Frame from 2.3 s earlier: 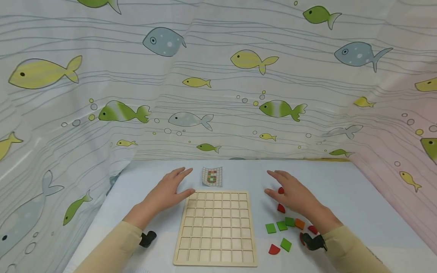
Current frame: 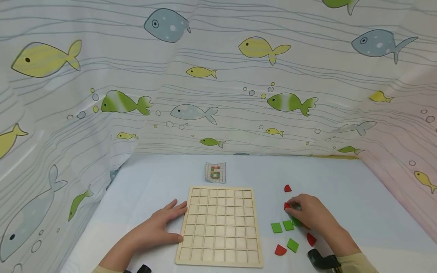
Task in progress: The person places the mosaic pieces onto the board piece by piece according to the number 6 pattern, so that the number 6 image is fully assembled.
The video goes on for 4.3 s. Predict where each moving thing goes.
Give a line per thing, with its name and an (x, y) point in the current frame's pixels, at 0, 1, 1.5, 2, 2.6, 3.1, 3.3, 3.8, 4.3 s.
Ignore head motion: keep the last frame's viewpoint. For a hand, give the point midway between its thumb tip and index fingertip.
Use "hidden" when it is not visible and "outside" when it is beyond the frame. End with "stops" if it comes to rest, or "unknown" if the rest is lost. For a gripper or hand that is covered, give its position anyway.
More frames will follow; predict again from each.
red quarter-circle tile: (287, 206) (272, 198) (251, 197) (239, 198) (232, 200) stops
right hand: (283, 211) (268, 203) (247, 202) (235, 203) (228, 206) (225, 207) (225, 207) (237, 204) (264, 209)

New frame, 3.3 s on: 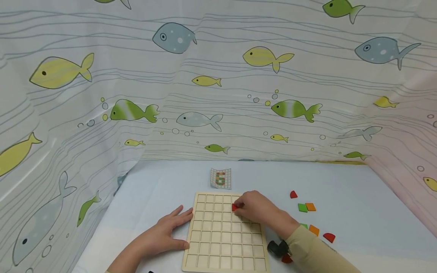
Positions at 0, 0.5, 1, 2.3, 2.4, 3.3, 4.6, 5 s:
orange square tile: (314, 230) (314, 230) (314, 230) (314, 230) (314, 230) (314, 225) (264, 209) (249, 205)
right hand: (230, 213) (242, 210) (270, 215) (309, 231) (310, 232) (312, 229) (260, 212) (246, 209)

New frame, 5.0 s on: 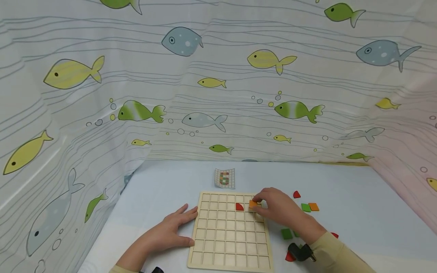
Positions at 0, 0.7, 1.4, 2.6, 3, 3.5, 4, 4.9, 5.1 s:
orange square tile: (253, 204) (237, 206) (230, 206) stops
right hand: (250, 208) (233, 209) (227, 211) (243, 206) (260, 203) (280, 200) (291, 200) stops

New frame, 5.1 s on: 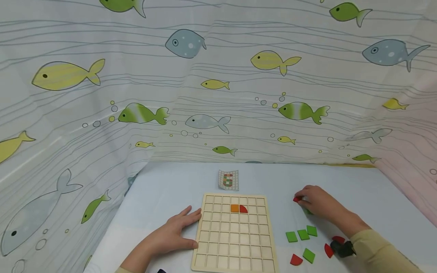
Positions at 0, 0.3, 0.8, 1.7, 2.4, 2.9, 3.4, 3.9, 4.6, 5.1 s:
red quarter-circle tile: (298, 199) (293, 198) (283, 198) (253, 198) (233, 204) (226, 208) stops
right hand: (294, 204) (290, 203) (280, 202) (250, 203) (230, 208) (222, 212) (221, 213) (226, 211) (257, 216) (279, 224)

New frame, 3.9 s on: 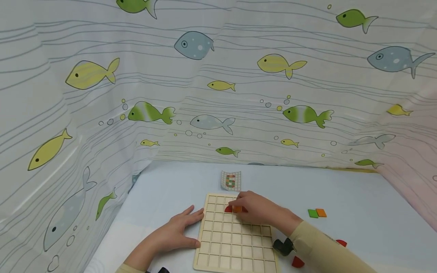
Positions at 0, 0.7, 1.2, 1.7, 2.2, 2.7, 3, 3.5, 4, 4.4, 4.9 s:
green square tile: (311, 258) (311, 258) (311, 258) (311, 258) (311, 258) (312, 255) (312, 255) (310, 251) (293, 238) (272, 227) (251, 220)
right hand: (229, 211) (260, 216) (281, 225) (295, 236) (299, 248) (302, 259) (306, 262) (303, 258) (287, 243) (267, 231) (247, 223)

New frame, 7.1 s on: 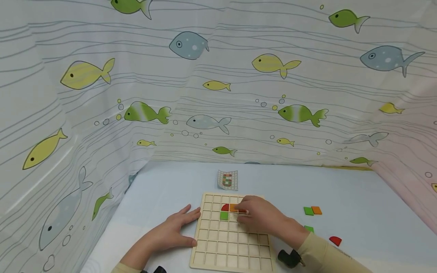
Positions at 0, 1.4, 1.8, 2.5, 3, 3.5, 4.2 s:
orange square tile: (316, 210) (316, 210) (316, 210) (317, 212) (318, 212) (299, 209) (271, 212)
right hand: (233, 216) (290, 209) (304, 211) (311, 216) (313, 215) (294, 214) (266, 214)

